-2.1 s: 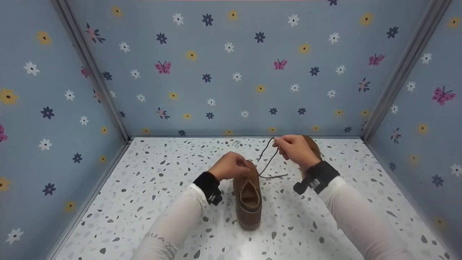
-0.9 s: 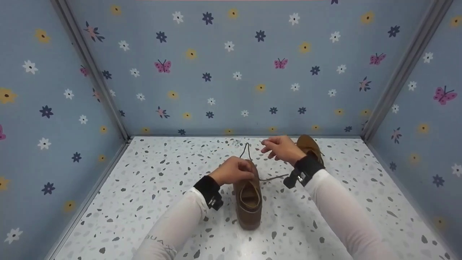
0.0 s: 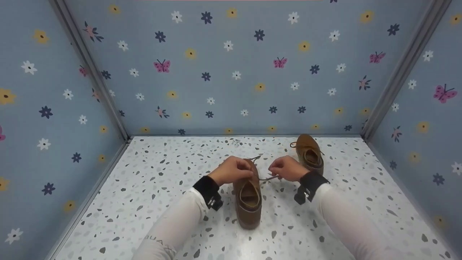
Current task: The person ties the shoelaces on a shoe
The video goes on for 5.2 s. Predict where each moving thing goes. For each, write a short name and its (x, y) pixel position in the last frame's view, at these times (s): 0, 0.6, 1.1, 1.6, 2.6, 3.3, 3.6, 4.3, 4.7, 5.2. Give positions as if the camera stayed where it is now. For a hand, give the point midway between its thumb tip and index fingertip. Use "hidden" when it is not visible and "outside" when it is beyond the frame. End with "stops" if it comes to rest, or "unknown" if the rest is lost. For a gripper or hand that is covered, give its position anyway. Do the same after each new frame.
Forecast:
right hand: (264, 167) (256, 183) (267, 180) (278, 174) (280, 157) (267, 164) (261, 169) (252, 180) (253, 186) (250, 183)

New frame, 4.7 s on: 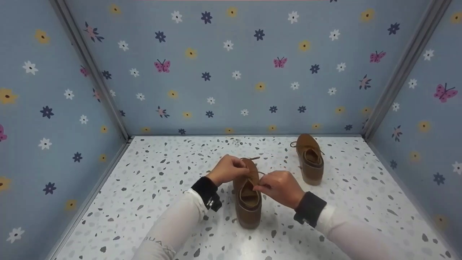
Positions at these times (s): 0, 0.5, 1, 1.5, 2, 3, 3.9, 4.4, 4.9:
right hand: (253, 185) (250, 182) (252, 179) (254, 177) (251, 177) (271, 165) (270, 167) stops

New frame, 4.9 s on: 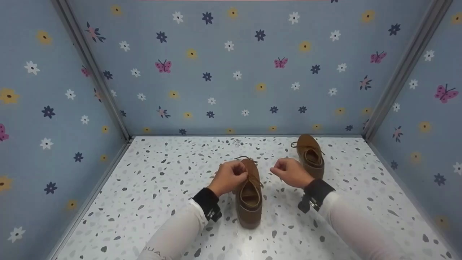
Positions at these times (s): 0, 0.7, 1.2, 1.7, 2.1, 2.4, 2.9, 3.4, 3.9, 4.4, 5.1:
left hand: (241, 170) (241, 171) (241, 172) (241, 171) (242, 169) (238, 166) (228, 156) (222, 153) (220, 155) stops
right hand: (268, 169) (251, 164) (245, 164) (254, 166) (268, 162) (273, 164) (279, 163) (284, 136) (270, 141) (267, 146) (262, 150)

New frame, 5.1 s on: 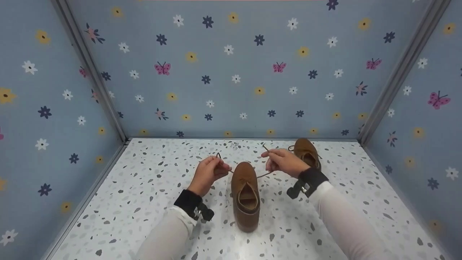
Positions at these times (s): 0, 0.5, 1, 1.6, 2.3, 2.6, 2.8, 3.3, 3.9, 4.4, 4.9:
left hand: (216, 158) (217, 157) (212, 159) (212, 166) (211, 168) (211, 168) (212, 169) (211, 169) (210, 169) (216, 176) (215, 176)
right hand: (260, 153) (262, 150) (267, 149) (280, 151) (286, 156) (285, 157) (286, 156) (282, 156) (272, 161) (271, 164) (264, 159)

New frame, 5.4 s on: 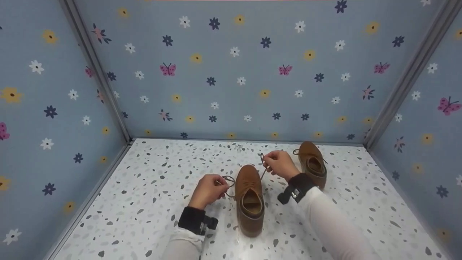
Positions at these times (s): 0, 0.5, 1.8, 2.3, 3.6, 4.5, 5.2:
brown shoelace: (248, 183) (232, 181) (231, 183) (231, 183) (233, 179) (230, 176) (231, 187)
left hand: (223, 183) (223, 187) (222, 183) (222, 183) (218, 180) (216, 174) (227, 186)
right hand: (258, 156) (230, 160) (236, 188) (236, 192) (243, 178) (247, 173) (249, 172)

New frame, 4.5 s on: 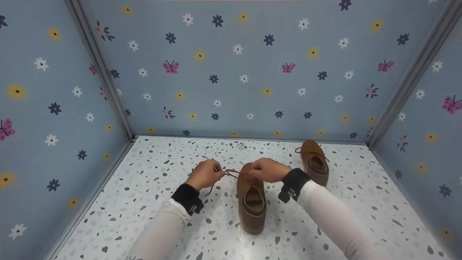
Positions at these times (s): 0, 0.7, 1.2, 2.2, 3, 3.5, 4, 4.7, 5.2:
brown shoelace: (232, 173) (234, 184) (252, 183) stops
left hand: (219, 171) (230, 184) (247, 189) (234, 175) (244, 172) (242, 172) (240, 173) (242, 170) (240, 174)
right hand: (249, 171) (251, 170) (252, 170) (251, 170) (248, 169) (255, 165) (259, 177) (253, 186) (253, 183)

